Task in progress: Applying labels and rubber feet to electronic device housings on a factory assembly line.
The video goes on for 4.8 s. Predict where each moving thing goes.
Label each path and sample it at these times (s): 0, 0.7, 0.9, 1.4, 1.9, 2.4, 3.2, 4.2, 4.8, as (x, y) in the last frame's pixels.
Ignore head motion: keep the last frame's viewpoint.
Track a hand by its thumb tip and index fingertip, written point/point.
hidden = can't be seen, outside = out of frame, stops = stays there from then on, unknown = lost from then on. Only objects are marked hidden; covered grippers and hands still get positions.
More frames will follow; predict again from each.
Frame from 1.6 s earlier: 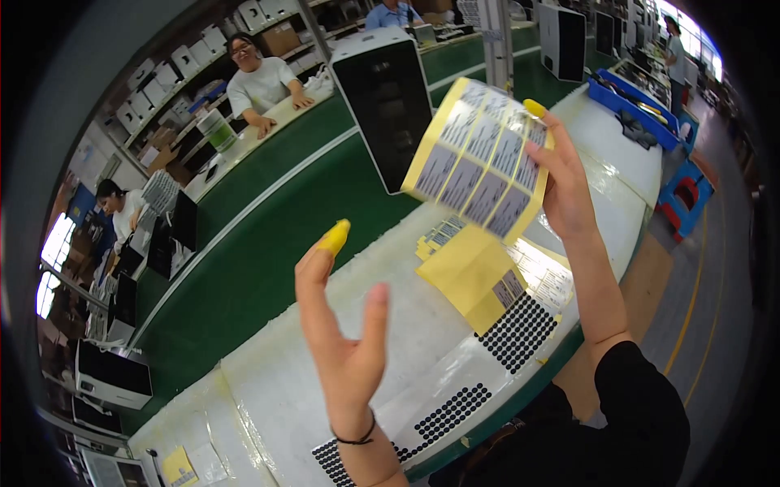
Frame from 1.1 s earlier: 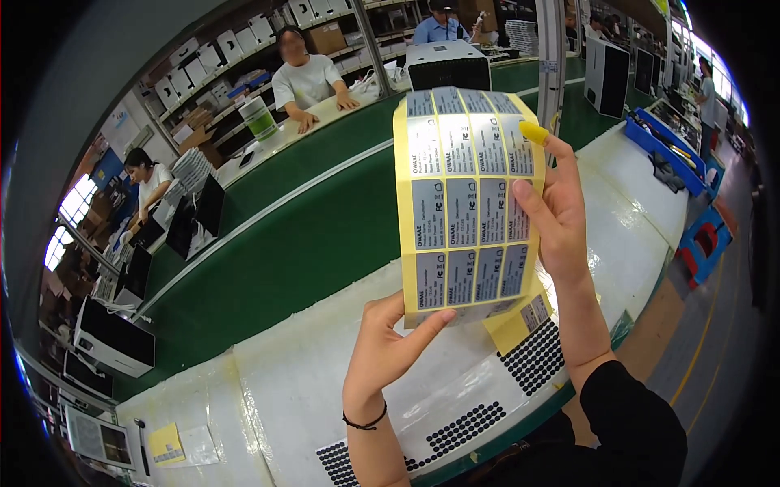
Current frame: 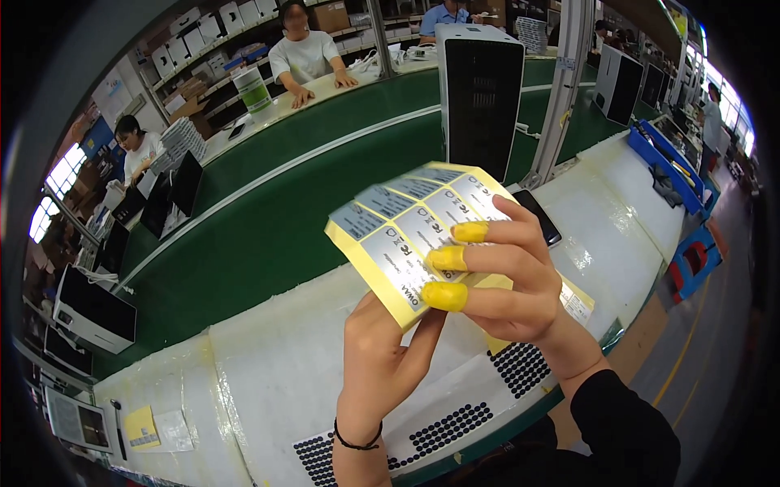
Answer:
full sheet of silver labels: (420, 237) (432, 262) (427, 260) (420, 267) (423, 271) (419, 282) (418, 281) (417, 260) (423, 251)
left hand: (439, 312)/(440, 290) (431, 319)/(438, 301) (434, 325)/(439, 308) (433, 326)/(437, 307) (432, 329)/(435, 309) (435, 349)/(443, 327) (433, 334)/(431, 315) (445, 340)/(439, 312) (434, 341)/(438, 327)
right hand: (443, 300)/(437, 302) (439, 309)/(442, 321) (452, 312)/(449, 331) (442, 309)/(445, 317) (435, 318)/(445, 322) (439, 327)/(436, 347) (432, 313)/(437, 318) (491, 264)/(505, 165) (437, 317)/(425, 343)

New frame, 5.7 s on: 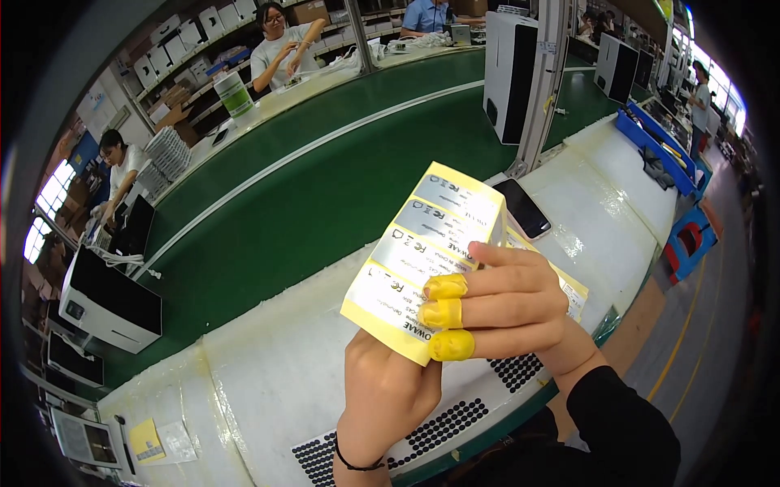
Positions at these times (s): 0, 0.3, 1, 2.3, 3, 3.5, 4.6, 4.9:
full sheet of silver labels: (423, 259) (414, 267) (418, 260) (338, 284) (341, 304) (331, 313) (312, 323) (301, 318)
left hand: (429, 347)/(436, 323) (428, 356)/(437, 328) (445, 337)/(432, 301) (363, 345)/(344, 310) (358, 364)/(362, 343) (347, 372)/(348, 356) (291, 360)/(276, 328) (278, 360)/(262, 326)
right hand: (440, 319)/(439, 342) (437, 331)/(436, 344) (428, 345)/(450, 353) (383, 327)/(386, 326) (383, 322)/(374, 336) (363, 333)/(360, 347) (332, 347)/(327, 349) (336, 344)/(320, 344)

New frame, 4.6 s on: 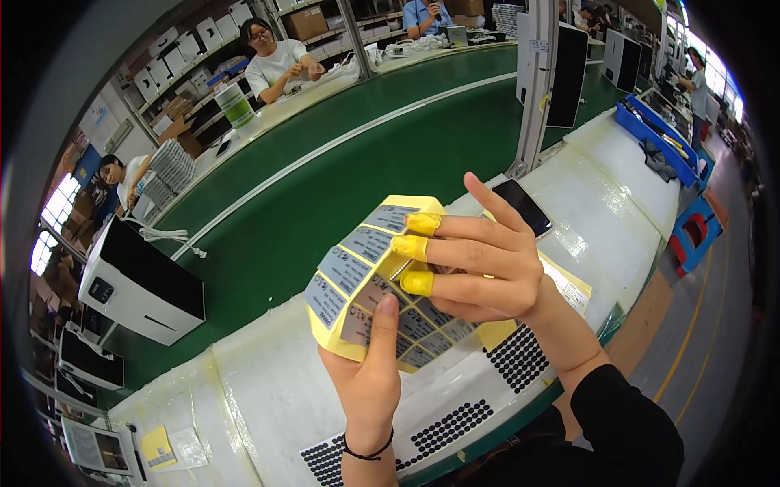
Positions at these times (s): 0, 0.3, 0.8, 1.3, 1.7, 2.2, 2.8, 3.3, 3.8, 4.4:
white and black appliance housing: (141, 281) (141, 281) (141, 281) (141, 281) (141, 281) (141, 281) (141, 281) (141, 281) (141, 281) (155, 267)
full sheet of silver labels: (384, 282) (371, 280) (364, 284) (363, 290) (357, 289) (364, 284) (556, 246) (562, 264) stops
left hand: (388, 304)/(364, 276) (370, 308)/(346, 277) (397, 332)/(389, 298) (396, 342)/(395, 314) (383, 342)/(382, 313) (362, 328)/(355, 295) (447, 301)/(444, 271) (340, 304)/(347, 291) (178, 288)/(178, 282) (99, 261)/(107, 288)
right hand: (429, 286)/(428, 286) (441, 276)/(434, 270) (436, 255)/(441, 255) (430, 269)/(431, 265) (423, 275)/(439, 278) (451, 276)/(476, 198) (587, 222)/(593, 184) (561, 200)/(575, 200) (435, 205)/(435, 192) (276, 216)/(278, 213)

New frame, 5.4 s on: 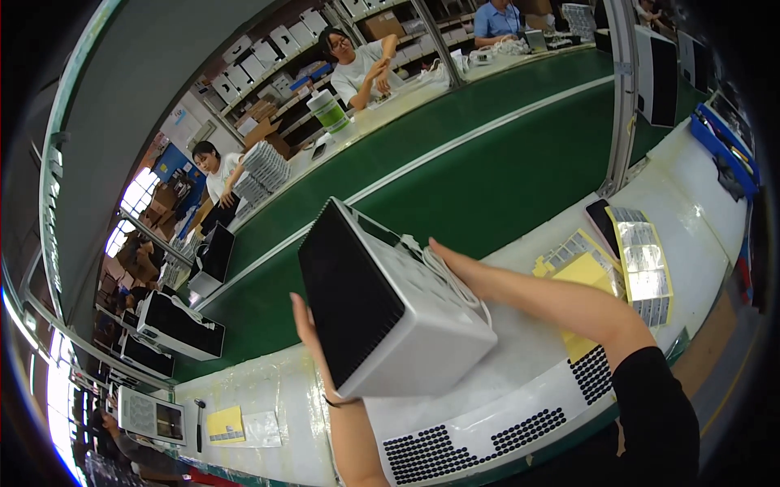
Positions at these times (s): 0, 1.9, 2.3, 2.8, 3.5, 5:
white and black appliance housing: (388, 304) (401, 294) stops
left hand: (297, 309)/(317, 282) (494, 444)/(495, 439) (491, 439)/(491, 435) (427, 442)/(420, 442) (334, 375)/(308, 354) (333, 412)/(309, 411)
right hand: (422, 241)/(403, 266) (555, 414)/(547, 410) (552, 415)/(545, 411) (545, 415)/(541, 409) (542, 413)/(541, 403) (493, 322)/(494, 300)

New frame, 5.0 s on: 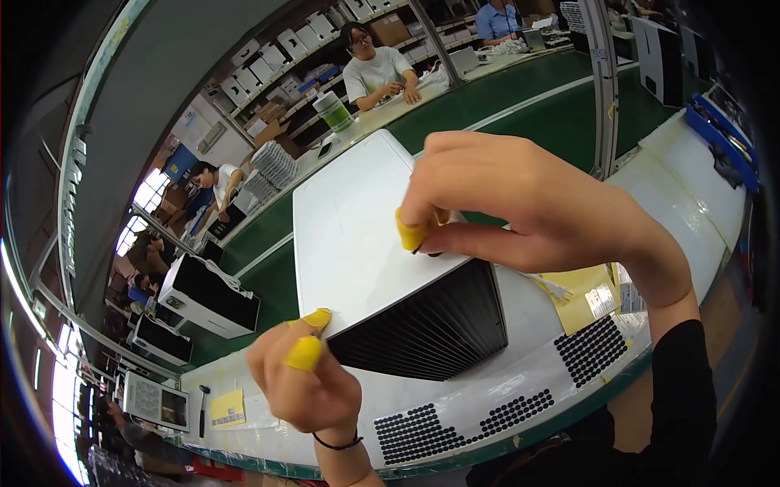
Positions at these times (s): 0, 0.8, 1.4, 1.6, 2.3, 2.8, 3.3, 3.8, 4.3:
nearly empty yellow label backing sheet: (583, 296) (583, 296) (583, 296) (583, 296) (583, 296) (583, 296) (583, 296) (576, 264) (592, 267)
round black rubber foot: (416, 251) (382, 263) (357, 272) stops
left hand: (310, 336)/(290, 331) (293, 193)/(288, 195) (296, 204)/(294, 195) (299, 192)/(286, 168) (296, 190)/(305, 177) (294, 185)/(308, 166) (218, 356)/(192, 340) (573, 338)/(580, 315) (590, 309)/(592, 302)
right hand: (438, 260)/(432, 238) (467, 266)/(479, 257) (459, 234)/(461, 219) (386, 148)/(385, 128) (376, 148)/(379, 143) (378, 148)/(374, 146) (574, 217)/(571, 188) (595, 281)/(599, 240) (624, 257)/(641, 211)

